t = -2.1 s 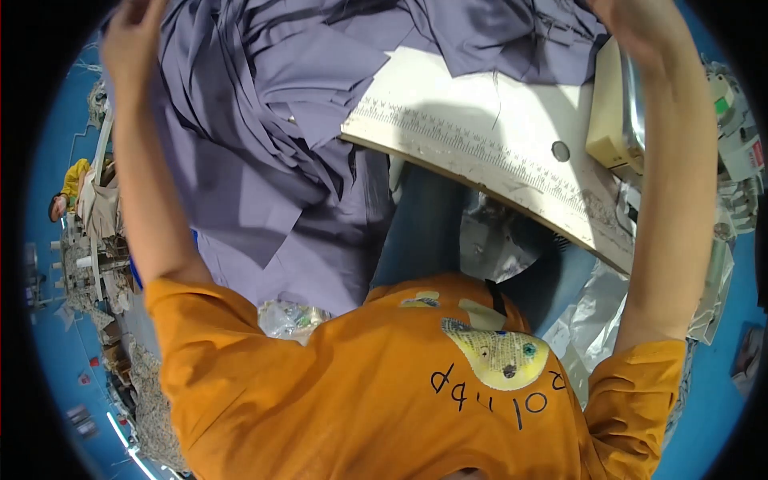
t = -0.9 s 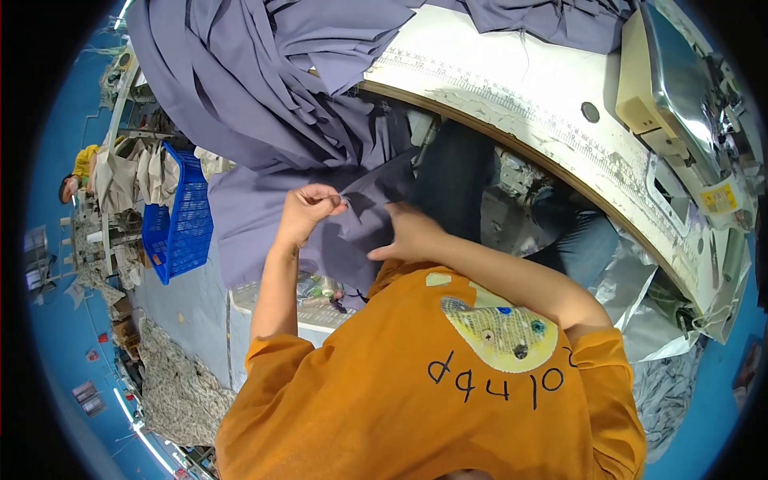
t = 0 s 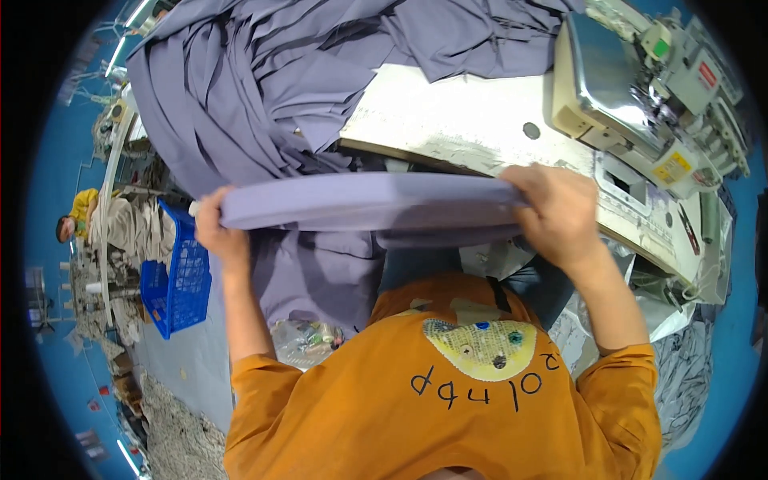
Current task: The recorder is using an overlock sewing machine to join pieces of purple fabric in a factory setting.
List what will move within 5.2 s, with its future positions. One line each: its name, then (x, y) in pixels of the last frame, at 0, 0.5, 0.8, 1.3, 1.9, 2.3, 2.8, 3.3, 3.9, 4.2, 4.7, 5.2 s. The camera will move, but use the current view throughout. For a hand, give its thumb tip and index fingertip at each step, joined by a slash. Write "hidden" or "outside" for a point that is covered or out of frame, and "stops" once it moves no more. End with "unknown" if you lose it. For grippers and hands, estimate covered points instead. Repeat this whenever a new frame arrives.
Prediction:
purple fabric piece: (372, 206) (489, 103) (555, 127) (669, 29) (706, 56) (679, 86) (683, 105) (627, 115) (617, 89) (599, 68) (576, 56) (638, 38)

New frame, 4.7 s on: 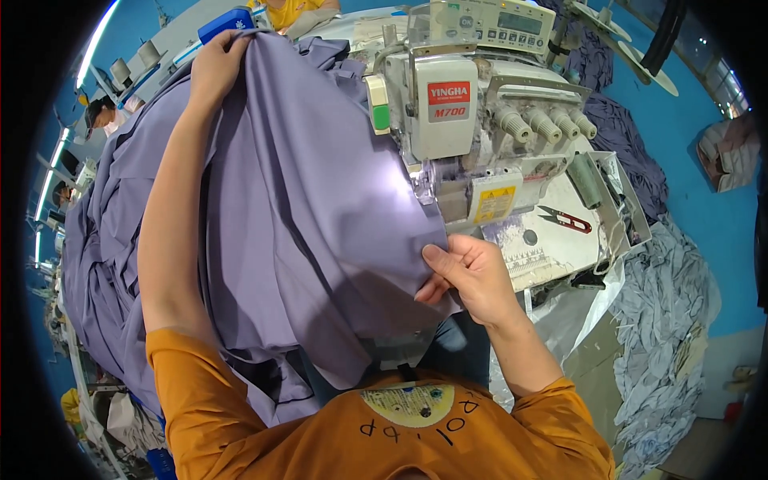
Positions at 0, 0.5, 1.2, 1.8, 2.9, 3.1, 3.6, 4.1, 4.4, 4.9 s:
purple fabric piece: (306, 210) (295, 200) (301, 191) (277, 169) (268, 218) (246, 221) (123, 245) (150, 348) (162, 374) (162, 374)
purple fabric piece: hidden hidden hidden hidden (203, 454) (203, 454) (203, 454) (203, 454) (249, 438) (258, 435)
left hand: (248, 36)/(243, 37) (263, 18)/outside (391, 274)/(414, 252) (369, 199)/(389, 182) (237, 271)/(218, 257) (279, 300)/(243, 274) (133, 358)/(123, 349) (123, 307)/(125, 300) (291, 400)/(286, 396) (288, 391)/(284, 385)
right hand: (428, 247)/(421, 260) (427, 248)/(414, 261) (427, 252)/(420, 254) (421, 241)/(421, 217) (310, 308)/(325, 264) (243, 263)/(252, 268) (137, 64)/(139, 71) (141, 171)/(148, 172) (225, 263)/(224, 258) (242, 276)/(242, 271)

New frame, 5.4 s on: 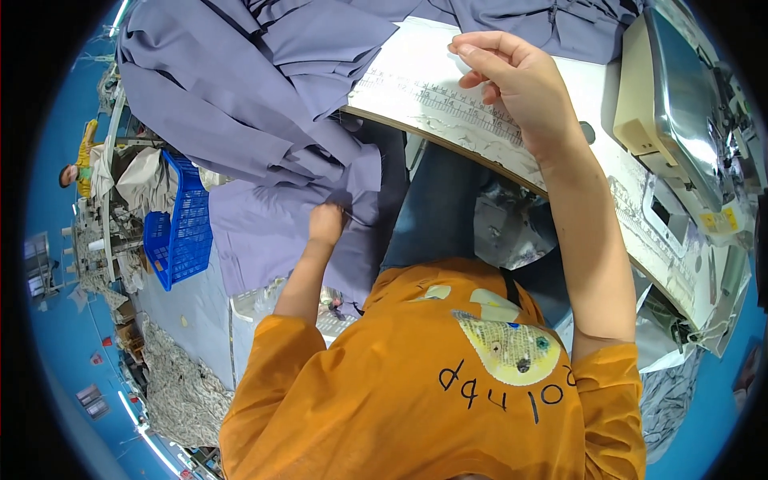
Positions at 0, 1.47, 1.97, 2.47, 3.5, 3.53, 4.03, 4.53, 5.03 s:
purple fabric piece: (276, 234) (208, 243) hidden (717, 358) (726, 236) (726, 236) (712, 220) (669, 191) (725, 166)
left hand: (342, 215)/(340, 211) (114, 191)/(106, 206) unknown
right hand: (467, 47)/(455, 46) (350, 273)/(352, 249) (598, 246)/(612, 233) (677, 269)/(722, 229) (704, 200)/(715, 193) (703, 201)/(717, 195) (691, 205)/(671, 233) (695, 204)/(673, 216) (696, 205)/(669, 203)

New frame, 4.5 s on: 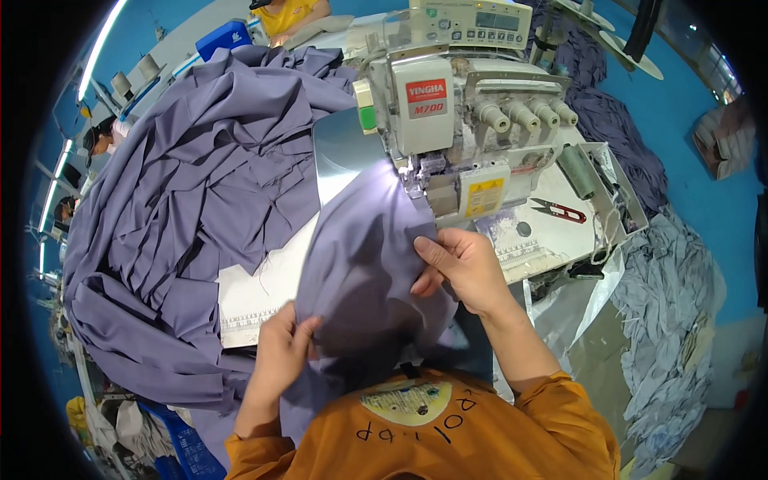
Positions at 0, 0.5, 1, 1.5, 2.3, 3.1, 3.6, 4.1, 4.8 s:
purple fabric piece: (366, 276) (334, 252) (326, 235) (329, 238) (341, 268) (343, 274) (346, 269) (330, 291) (336, 286)
left hand: (312, 317)/(306, 298) (264, 196)/(263, 194) (264, 139)/(263, 142) (271, 145)/(268, 143) (368, 150)/(358, 138) (372, 164)/(375, 146) (371, 191)/(375, 183) (383, 213)/(382, 194) (352, 211)/(375, 199)
right hand: (420, 238)/(422, 259) (417, 240)/(411, 255) (418, 241)/(412, 257) (419, 242)/(410, 255) (427, 239)/(424, 251) (430, 237)/(426, 249) (432, 240)/(426, 250) (406, 259)/(404, 271) (552, 214)/(555, 196)

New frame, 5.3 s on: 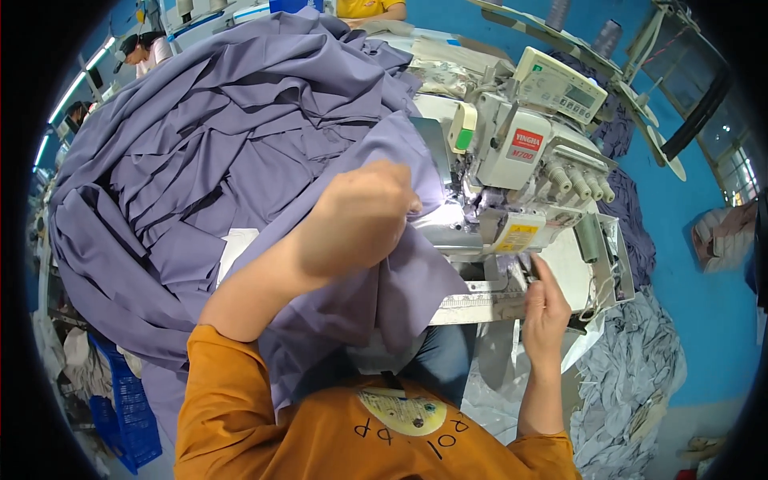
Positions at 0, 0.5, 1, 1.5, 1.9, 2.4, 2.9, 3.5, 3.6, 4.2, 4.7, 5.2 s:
purple fabric piece: (366, 282) (364, 290) (377, 290) (366, 273) (362, 251) (392, 306) (409, 288) (404, 277) (394, 280) (388, 261) (387, 253) (391, 260)
red thread snips: (527, 269) (458, 202) (462, 207) (549, 282) stops
left hand: (396, 212)/(411, 208) (388, 221)/(414, 213) (394, 248)/(427, 248) (421, 204)/(414, 156) (430, 301)/(443, 253) (433, 276)/(449, 245) (426, 241)/(454, 220) (373, 273)/(388, 224) (340, 287)/(336, 253) (308, 223)/(300, 221) (310, 202)/(305, 199) (317, 201)/(313, 196)
right hand: (530, 281)/(534, 260) (482, 232)/(480, 201) (476, 235)/(479, 211) (544, 282)/(555, 267) (478, 295)/(499, 263) (468, 298)/(481, 279) (473, 263)/(497, 243) (462, 263)/(459, 284) (461, 261)/(453, 280) (462, 262)/(447, 270) (465, 259)/(450, 272) (477, 231)/(482, 217)

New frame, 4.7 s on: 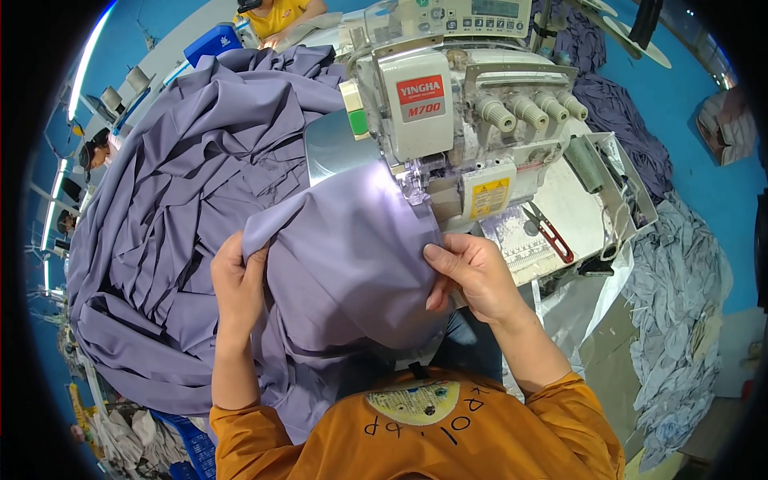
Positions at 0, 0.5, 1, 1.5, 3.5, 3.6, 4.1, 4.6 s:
purple fabric piece: (348, 264) (355, 269) (353, 270) (352, 272) (309, 222) (301, 222) (303, 217) (313, 199)
left hand: (264, 239)/(261, 237) (272, 235)/(269, 230) (275, 232)/(272, 227) (271, 237)/(268, 232) (221, 31)/(221, 29) (221, 24)/(219, 22) (416, 299)/(436, 259) (381, 263)/(402, 240)
right hand: (429, 245)/(421, 262) (434, 208)/(436, 191) (496, 188)/(501, 170) (431, 241)/(424, 250) (424, 252)/(423, 260) (426, 250)/(423, 260) (430, 247)/(417, 255) (421, 250)/(424, 258)

